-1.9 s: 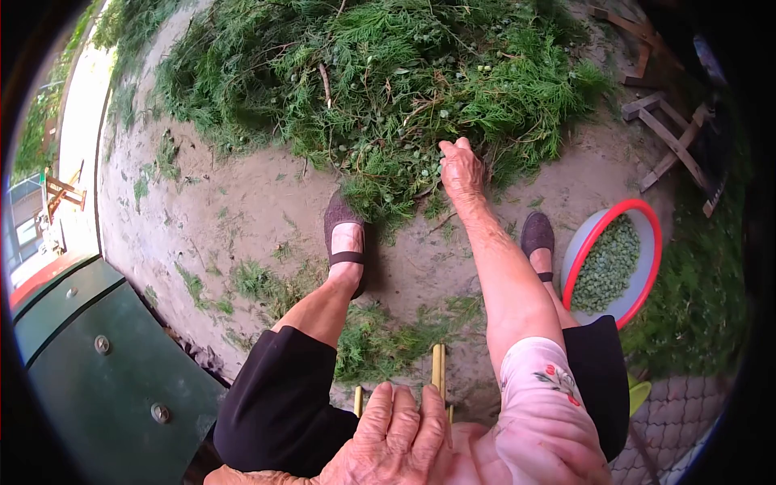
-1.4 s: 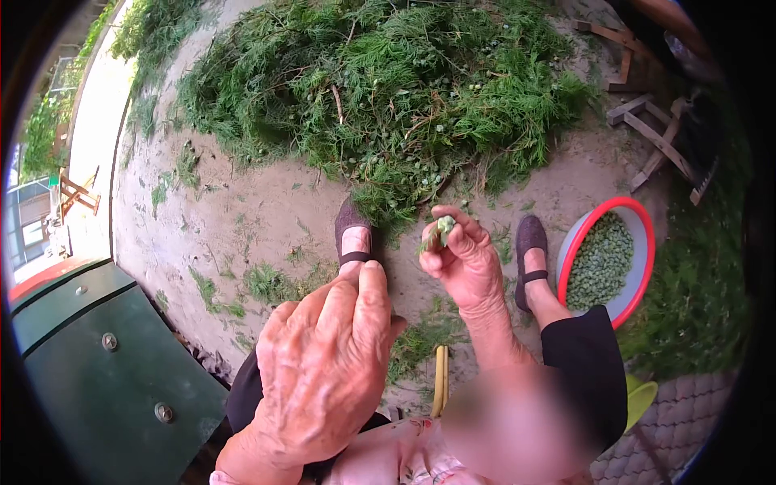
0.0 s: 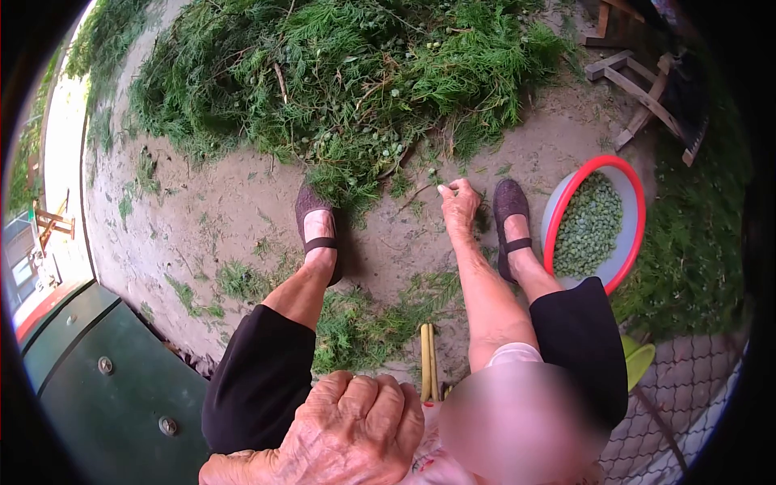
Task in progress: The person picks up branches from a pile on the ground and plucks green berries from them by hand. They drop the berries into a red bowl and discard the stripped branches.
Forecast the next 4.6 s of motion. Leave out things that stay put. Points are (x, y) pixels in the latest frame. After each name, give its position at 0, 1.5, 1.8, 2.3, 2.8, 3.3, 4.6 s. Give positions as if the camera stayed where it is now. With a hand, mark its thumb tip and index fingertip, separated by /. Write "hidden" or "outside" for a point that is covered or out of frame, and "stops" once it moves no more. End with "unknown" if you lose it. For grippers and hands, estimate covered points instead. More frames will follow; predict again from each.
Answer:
handful of green berries: hidden hidden (433, 176) (400, 152) (410, 151) hidden (419, 158)
left hand: (387, 439)/(403, 398) (413, 426)/(413, 375) (406, 432)/(412, 380) (411, 426)/(411, 382) (402, 427)/(406, 380) (394, 422)/(397, 380) (399, 427)/(406, 385)
right hand: (443, 187)/(453, 186) (426, 142)/(432, 137) (430, 157)/(427, 155) (399, 156)/(405, 146) (414, 147)/(409, 140) (382, 155)/(391, 150) (414, 136)/(411, 137)

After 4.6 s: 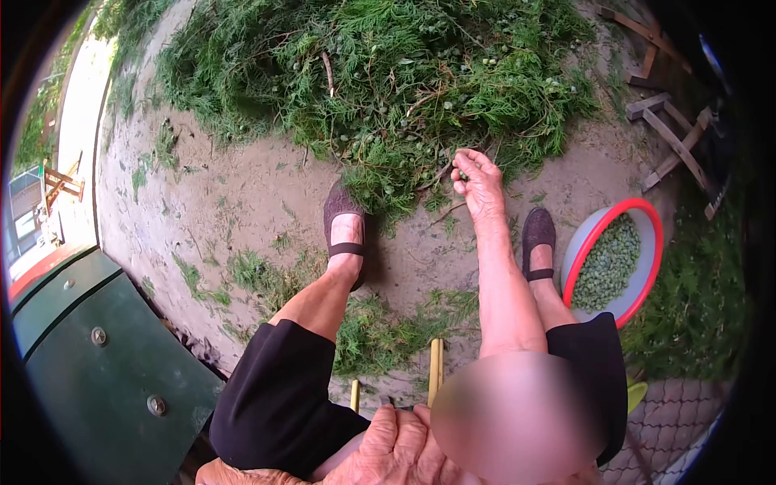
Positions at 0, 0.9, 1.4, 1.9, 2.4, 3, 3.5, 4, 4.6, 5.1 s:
leafy cypress branch with brown stem: hidden hidden hidden hidden hidden hidden hidden (410, 157) (556, 239) (480, 481)
handful of green berries: (463, 177) (430, 177) (501, 210) (572, 335) (641, 316) hidden hidden hidden hidden hidden
left hand: (441, 458)/(457, 421) (438, 460)/(455, 422) (432, 468)/(447, 430) (513, 415)/(545, 369) (471, 447)/(505, 425) (432, 478)/(444, 470) (411, 427)/(419, 419) (390, 426)/(396, 399) (435, 398)/(451, 364) outside/(470, 333)
right hand: (462, 154)/(458, 153) (424, 180)/(431, 169) (506, 193)/(502, 191) (599, 318)/(580, 304) (664, 308)/(656, 297) (670, 316)/(665, 306) (423, 229)/(421, 204) (396, 187)/(413, 171) (601, 266)/(593, 241) outside

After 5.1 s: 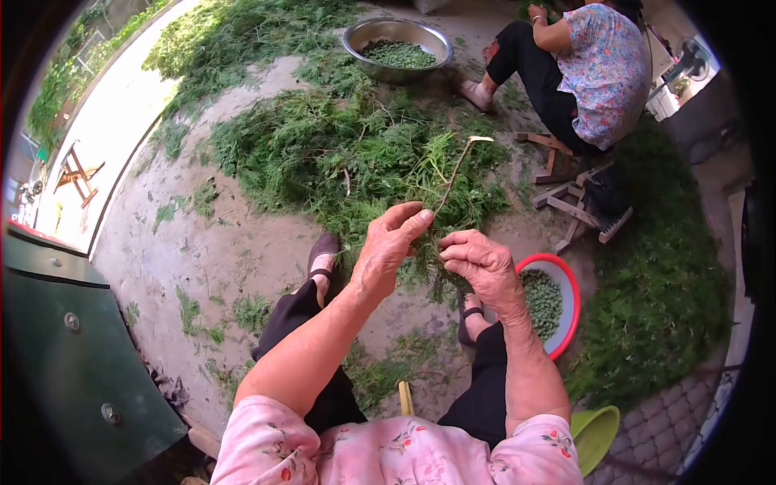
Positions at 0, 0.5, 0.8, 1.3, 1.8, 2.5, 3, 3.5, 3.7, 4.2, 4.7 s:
leafy cypress branch with brown stem: (432, 218) (418, 199) (436, 211) (448, 215) (445, 208) (455, 213) (452, 217) (458, 221) (455, 217) (458, 223) (460, 223)
left hand: (433, 217)/(422, 213) (412, 200)/(420, 199) (420, 196)/(428, 195) (433, 201)/(442, 203) (431, 202)/(436, 204) (454, 220)/(451, 222) (450, 222)/(447, 226) (457, 223)/(458, 229) (451, 223)/(450, 230) (458, 239)/(454, 245) (460, 232)/(456, 240)
right hand: (448, 267)/(446, 256) (466, 244)/(463, 231) (484, 221)/(487, 200) (503, 215)/(502, 197) (461, 232)/(462, 211) (468, 227)/(475, 196) (463, 228)/(465, 212) (465, 230)/(468, 219) (485, 223)/(486, 215) (473, 227)/(470, 225) (471, 236)/(470, 231)

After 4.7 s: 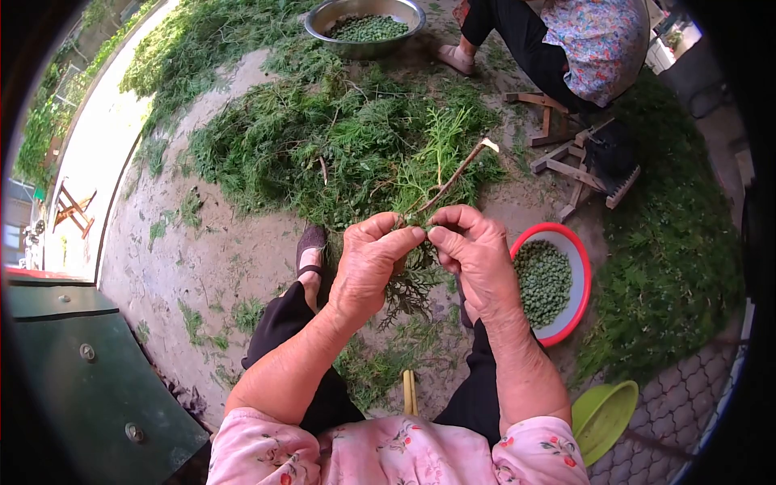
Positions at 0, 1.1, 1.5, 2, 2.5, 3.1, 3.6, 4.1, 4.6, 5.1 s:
leafy cypress branch with brown stem: (418, 216) (430, 211) (423, 217) (414, 210) (427, 218) (438, 221) (416, 213) (426, 220) (396, 200) (390, 200)
handful of green berries: hidden hidden hidden hidden hidden hidden hidden hidden (495, 225) (461, 232)
left hand: (419, 227)/(415, 237) (424, 239)/(412, 250) (424, 233)/(421, 238) (396, 213)/(407, 210) (422, 230)/(420, 221) (434, 237)/(427, 232) (407, 217)/(407, 220) (428, 244)/(427, 231) (401, 213)/(400, 207) (390, 203)/(389, 197)
right hand: (434, 231)/(434, 224) (425, 232)/(425, 212) (485, 203)/(473, 204) (472, 215)/(465, 215) (450, 227)/(449, 217) (454, 230)/(444, 224) (436, 232)/(430, 229) (439, 235)/(439, 225) (507, 202)/(496, 199) (472, 213)/(457, 223)

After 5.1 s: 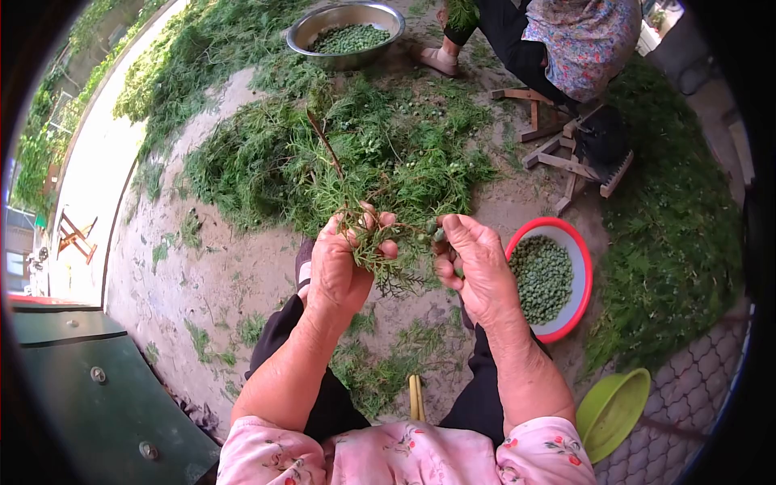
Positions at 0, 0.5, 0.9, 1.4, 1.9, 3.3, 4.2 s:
leafy cypress branch with brown stem: (367, 212) (383, 214) (427, 227) (411, 226) (411, 230) (400, 224) (384, 220)
handful of green berries: (441, 238) (438, 233) (447, 240) (471, 224) hidden hidden hidden
left hand: (367, 216)/(366, 209) (403, 230)/(389, 214) (433, 274)/(425, 252) (417, 250)/(411, 247) (413, 252)/(410, 246) (392, 232)/(387, 241) (352, 205)/(360, 209)
right hand: (449, 218)/(437, 229) (445, 213)/(437, 213) (449, 208)/(444, 207) (482, 193)/(469, 199) (428, 232)/(431, 227) (524, 223)/(522, 217) (494, 236)/(483, 216)

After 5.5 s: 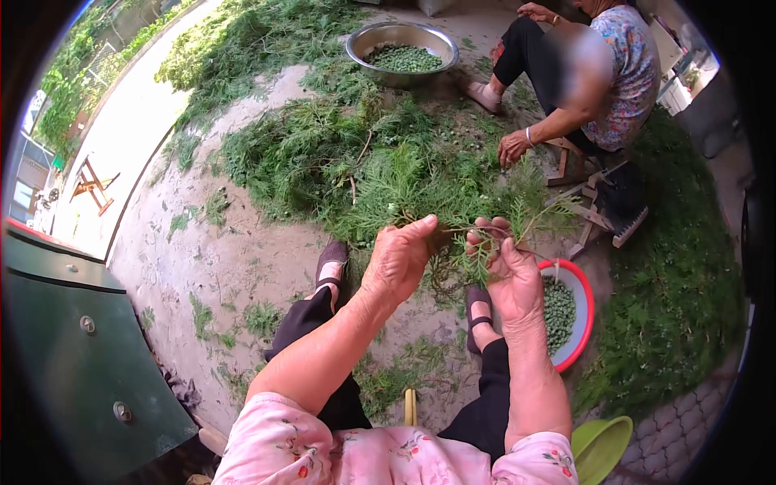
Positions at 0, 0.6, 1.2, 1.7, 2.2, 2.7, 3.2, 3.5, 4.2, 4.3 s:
leafy cypress branch with brown stem: (451, 228) (447, 246) (450, 251) (447, 243) (452, 253) (458, 253) (459, 259) (460, 256) (459, 262) (460, 268)
left hand: (431, 211)/(436, 212) (449, 250)/(447, 246) (450, 242)/(448, 245) (437, 234)/(436, 233) (451, 249)/(451, 248) (458, 253)/(457, 254) (453, 252)/(451, 259) (448, 248)/(445, 245) (456, 258)/(459, 249) (455, 258)/(458, 251)
right hand: (515, 241)/(496, 224) (478, 245)/(477, 230) (475, 244)/(476, 230) (452, 267)/(458, 269) (463, 252)/(470, 243) (469, 245)/(469, 230) (476, 251)/(480, 242) (531, 223)/(528, 220) (471, 263)/(473, 242) (468, 266)/(471, 244)

